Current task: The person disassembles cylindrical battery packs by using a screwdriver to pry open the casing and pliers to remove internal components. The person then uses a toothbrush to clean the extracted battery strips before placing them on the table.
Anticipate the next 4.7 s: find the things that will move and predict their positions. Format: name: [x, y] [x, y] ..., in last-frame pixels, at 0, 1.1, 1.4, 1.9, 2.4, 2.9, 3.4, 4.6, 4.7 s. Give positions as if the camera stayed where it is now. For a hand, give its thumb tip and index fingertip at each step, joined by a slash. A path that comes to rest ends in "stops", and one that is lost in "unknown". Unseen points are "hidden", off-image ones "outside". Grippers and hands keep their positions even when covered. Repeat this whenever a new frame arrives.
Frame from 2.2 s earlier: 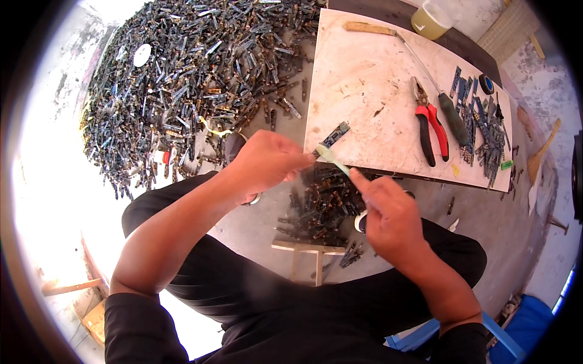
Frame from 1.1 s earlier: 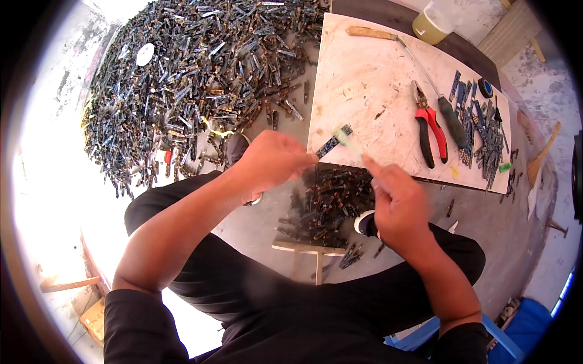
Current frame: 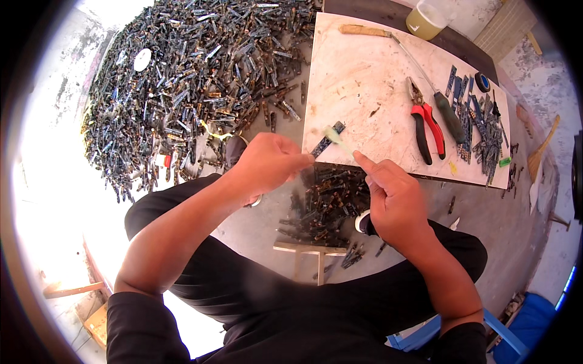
pale green toothbrush: [352, 153] [365, 146] [368, 144] [365, 143] [360, 152] [370, 141] [367, 144] [349, 161] [364, 146]
right hand: [380, 181]/[363, 151] [382, 181]/[367, 150] [382, 180]/[368, 152] [386, 176]/[371, 147] [387, 176]/[370, 150] [388, 170]/[373, 144] [389, 171]/[375, 144] [380, 186]/[361, 159] [384, 183]/[364, 156]

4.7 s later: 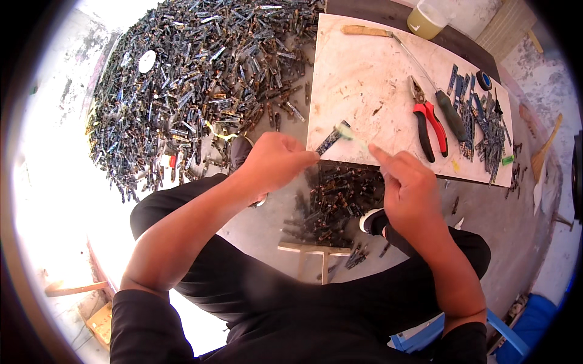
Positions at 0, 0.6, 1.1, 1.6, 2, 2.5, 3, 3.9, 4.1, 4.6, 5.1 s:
pale green toothbrush: [366, 146] [363, 152] [365, 145] [363, 146] [339, 172] [362, 146] [355, 154] [364, 144] [366, 144] [363, 145] [363, 140]
right hand: [386, 181]/[367, 154] [384, 181]/[367, 155] [386, 173]/[371, 147] [380, 177]/[365, 152] [365, 193]/[347, 171] [381, 175]/[366, 149] [371, 186]/[355, 162] [378, 178]/[365, 150] [375, 178]/[364, 151] [375, 174]/[366, 149] [374, 170]/[365, 146]

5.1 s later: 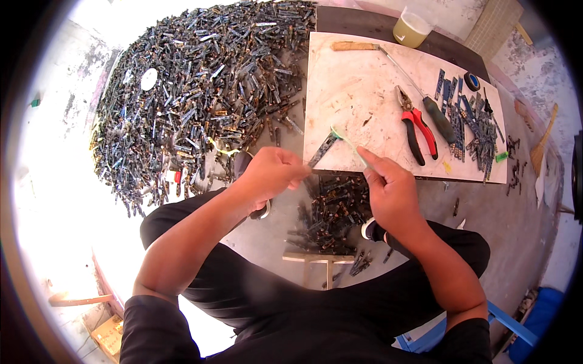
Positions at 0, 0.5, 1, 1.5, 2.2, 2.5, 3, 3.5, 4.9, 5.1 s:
pale green toothbrush: [355, 149] [355, 148] [353, 153] [350, 161] [335, 180] [332, 182] [353, 162] [357, 152] [355, 154] [360, 148]
right hand: [367, 176]/[358, 154] [370, 175]/[359, 153] [369, 178]/[357, 158] [368, 181]/[356, 158] [360, 193]/[344, 172] [359, 198]/[343, 176] [369, 187]/[354, 164] [366, 183]/[356, 160] [371, 178]/[359, 156] [373, 174]/[363, 152]

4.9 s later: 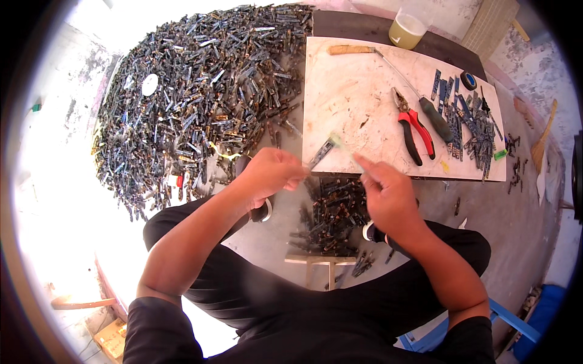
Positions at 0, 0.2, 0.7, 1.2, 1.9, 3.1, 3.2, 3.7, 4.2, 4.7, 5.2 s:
pale green toothbrush: [353, 156] [358, 150] [367, 142] [347, 168] [345, 172] [354, 158] [354, 157] [347, 163] [346, 161] [342, 169] [336, 176]
left hand: [304, 172]/[299, 178] [304, 172]/[299, 177] [304, 172]/[299, 178] [305, 171]/[300, 178] [305, 172]/[300, 178] [296, 162]/[294, 161] [297, 162]/[293, 161] [301, 158]/[296, 164] stops
right hand: [369, 179]/[357, 158] [372, 175]/[361, 154] [383, 165]/[372, 143] [365, 188]/[351, 167] [366, 187]/[354, 166] [368, 180]/[359, 156] [369, 179]/[359, 157] [363, 186]/[350, 164] [364, 188]/[348, 166] [362, 191]/[345, 171] [361, 194]/[345, 173]

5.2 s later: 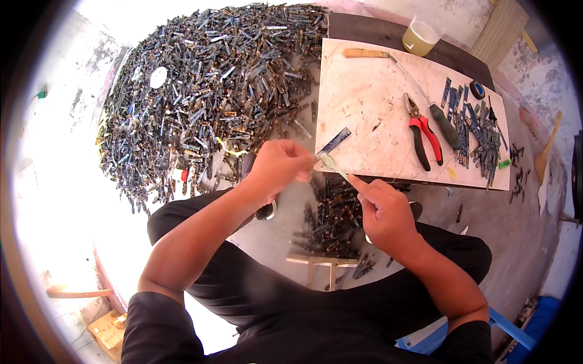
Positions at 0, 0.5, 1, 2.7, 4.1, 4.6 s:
pale green toothbrush: [346, 177] [352, 174] [360, 161] [357, 166] [364, 148] [366, 143]
right hand: [369, 195]/[355, 173] [369, 197]/[354, 175] [374, 191]/[359, 170] [376, 190]/[358, 168] [380, 168]/[370, 148] [378, 167]/[368, 147]

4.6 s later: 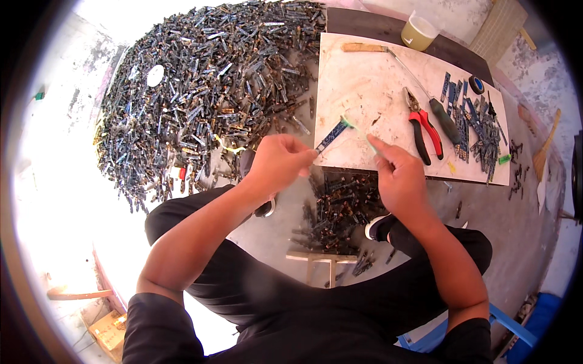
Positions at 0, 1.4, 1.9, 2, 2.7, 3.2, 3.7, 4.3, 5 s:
pale green toothbrush: [366, 138] [339, 169] [347, 162] [346, 166] [358, 157] [346, 169] stops
right hand: [379, 163]/[368, 142] [366, 182]/[351, 161] [366, 183]/[352, 161] [365, 184]/[351, 163] [371, 187]/[355, 165] [367, 191]/[352, 169] [371, 188]/[355, 165] stops

